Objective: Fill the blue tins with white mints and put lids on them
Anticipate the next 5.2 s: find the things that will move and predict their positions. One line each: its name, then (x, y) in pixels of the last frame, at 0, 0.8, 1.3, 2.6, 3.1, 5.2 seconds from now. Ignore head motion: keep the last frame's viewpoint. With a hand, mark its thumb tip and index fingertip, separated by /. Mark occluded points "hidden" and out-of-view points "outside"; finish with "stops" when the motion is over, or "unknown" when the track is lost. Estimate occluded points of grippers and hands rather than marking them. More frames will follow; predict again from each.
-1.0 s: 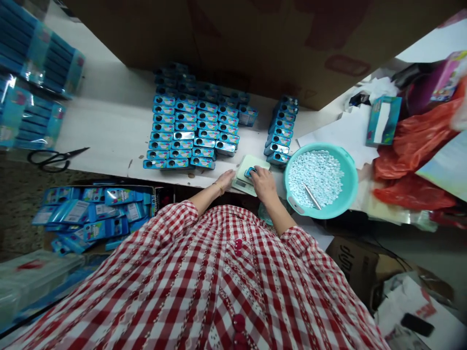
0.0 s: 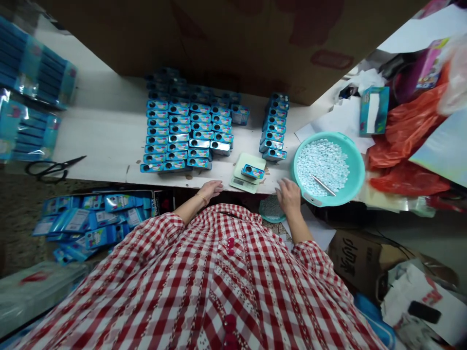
blue mint tin: (252, 172) (252, 172) (252, 172) (253, 172) (231, 161) (219, 155)
left hand: (223, 180)/(222, 183) (217, 181)/(216, 184) (219, 180)/(218, 182) (215, 180)/(215, 182) (206, 180)/(206, 182) (219, 179)/(217, 182)
right hand: (279, 188)/(280, 179) (306, 180)/(310, 179) (301, 174)/(300, 173) (252, 178)/(257, 162) (234, 167)/(232, 156) (297, 171)/(297, 168)

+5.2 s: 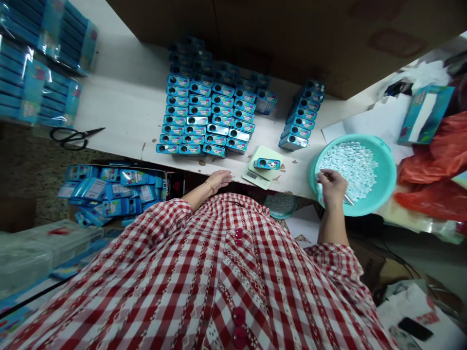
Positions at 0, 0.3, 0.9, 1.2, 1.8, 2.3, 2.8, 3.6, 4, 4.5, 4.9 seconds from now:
blue mint tin: (267, 164) (267, 164) (267, 164) (267, 164) (249, 167) (212, 160) stops
blue mint tin: (294, 142) (294, 142) (294, 142) (294, 142) (294, 142) (294, 142) (294, 142) (266, 162) stops
left hand: (233, 171)/(230, 173) (233, 171)/(231, 173) (229, 171)/(227, 173) (237, 174)/(235, 171) (244, 171)/(251, 162) (208, 164)/(212, 154) (225, 169)/(227, 158) (238, 172)/(241, 165) (237, 175)/(240, 168) (233, 176)/(235, 170) (230, 177)/(232, 171)
right hand: (318, 174)/(318, 171) (265, 165)/(260, 163) (336, 177)/(334, 173) (311, 174)/(310, 170) (313, 178)/(313, 174) (322, 182)/(323, 179) (323, 160)/(324, 156) (266, 165)/(261, 168) (271, 165)/(264, 162) (289, 164)/(285, 159) (321, 182)/(323, 178)

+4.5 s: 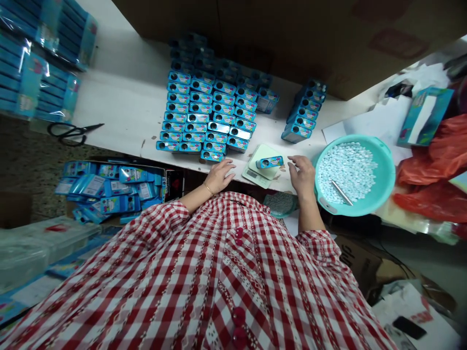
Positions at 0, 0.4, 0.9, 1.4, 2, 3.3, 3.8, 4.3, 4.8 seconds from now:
blue mint tin: (270, 162) (270, 162) (270, 162) (270, 162) (270, 162) (235, 154) stops
blue mint tin: (296, 133) (296, 133) (296, 133) (296, 133) (296, 133) (296, 133) (289, 137) (267, 163) (271, 165)
left hand: (233, 174)/(235, 168) (231, 175)/(233, 169) (234, 175)/(237, 169) (234, 176)/(237, 170) (232, 175)/(235, 172) (221, 171)/(222, 175) (235, 164)/(236, 161) (235, 168)/(237, 166) (233, 173)/(235, 171)
right hand: (290, 163)/(286, 158) (321, 182)/(323, 178) (323, 176)/(325, 177) (267, 163)/(262, 162) (285, 162)/(284, 161) (241, 160)/(240, 149) (294, 140)/(292, 142) (266, 170)/(265, 164) (255, 200)/(252, 202)

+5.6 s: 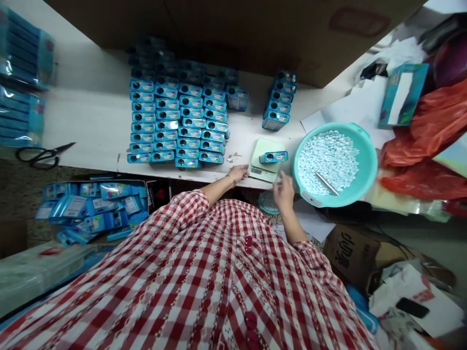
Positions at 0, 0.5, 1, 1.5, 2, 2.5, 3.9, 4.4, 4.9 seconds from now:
blue mint tin: (274, 157) (257, 162) (245, 162) (247, 171) (266, 166) (272, 155) stops
handful of white mints: hidden hidden hidden (233, 169) (245, 166) (235, 167) (221, 188) (237, 184) (236, 178)
left hand: (247, 172)/(251, 167) (236, 157)/(244, 158) (237, 156)/(243, 156) (239, 159)/(241, 158) (245, 155)/(252, 154) (237, 158)/(243, 157) (225, 180)/(230, 180) (242, 175)/(246, 174) (238, 170)/(244, 170)
right hand: (275, 183)/(280, 170) (266, 165)/(261, 155) (236, 179)/(225, 171) (243, 182)/(232, 169) (266, 175)/(254, 167) (277, 161)/(280, 150) (253, 197)/(249, 197) (244, 184)/(240, 183) (259, 167)/(255, 164)

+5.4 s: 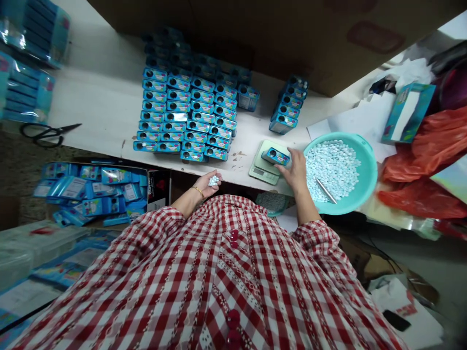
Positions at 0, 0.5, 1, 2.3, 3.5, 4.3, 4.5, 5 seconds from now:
blue mint tin: (277, 157) (250, 165) (213, 162) stops
blue mint tin: (283, 123) (283, 123) (283, 123) (283, 123) (260, 161) (266, 164) (266, 161) (280, 158)
handful of white mints: (214, 181) (207, 187) (210, 175) (226, 177) hidden hidden (251, 162) (244, 158)
left hand: (217, 171)/(218, 175) (209, 177)/(210, 179) (213, 169)/(213, 167) (229, 169)/(235, 168) (250, 152)/(258, 151) (255, 153)/(262, 152) (254, 152)/(258, 151) (244, 149)/(249, 149)
right hand: (277, 163)/(287, 148) (251, 170)/(250, 160) (249, 148)/(249, 139) (293, 167)/(293, 160) (256, 171)/(245, 161) (263, 172)/(253, 161) (274, 166)/(272, 155) (280, 167)/(291, 158)

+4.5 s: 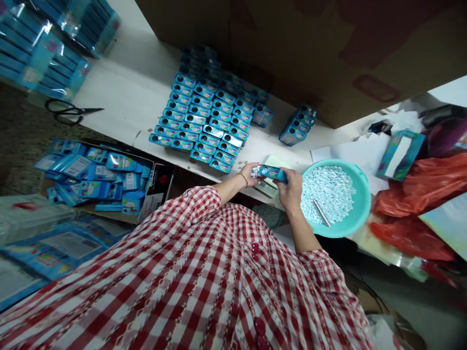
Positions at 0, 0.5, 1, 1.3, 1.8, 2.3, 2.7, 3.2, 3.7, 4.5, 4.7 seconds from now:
blue mint tin: (271, 173) (283, 174) (283, 173) (283, 173) (283, 173) (283, 173) (283, 173) (283, 173) (280, 170) (271, 173) (264, 172)
handful of white mints: (255, 172) (249, 168) (232, 183) (231, 185) (235, 186) (238, 189) (233, 192) (237, 190) (310, 181) hidden hidden
left hand: (259, 163)/(264, 164) (251, 160)/(256, 160) (236, 174)/(240, 176) (234, 177)/(238, 179) (238, 178)/(242, 179) (241, 180)/(247, 180) (240, 185)/(245, 185) (240, 183)/(245, 183) (310, 159)/(316, 166) (255, 159)/(263, 160) (254, 160)/(260, 161)
right hand: (277, 180)/(277, 168) (281, 182)/(293, 175) (272, 188)/(272, 190) (271, 189)/(271, 190) (281, 183)/(279, 187) (253, 190)/(252, 185) (241, 196)/(236, 190) (276, 183)/(281, 174) (282, 182)/(287, 174) (270, 179)/(264, 167) (273, 181)/(271, 169)

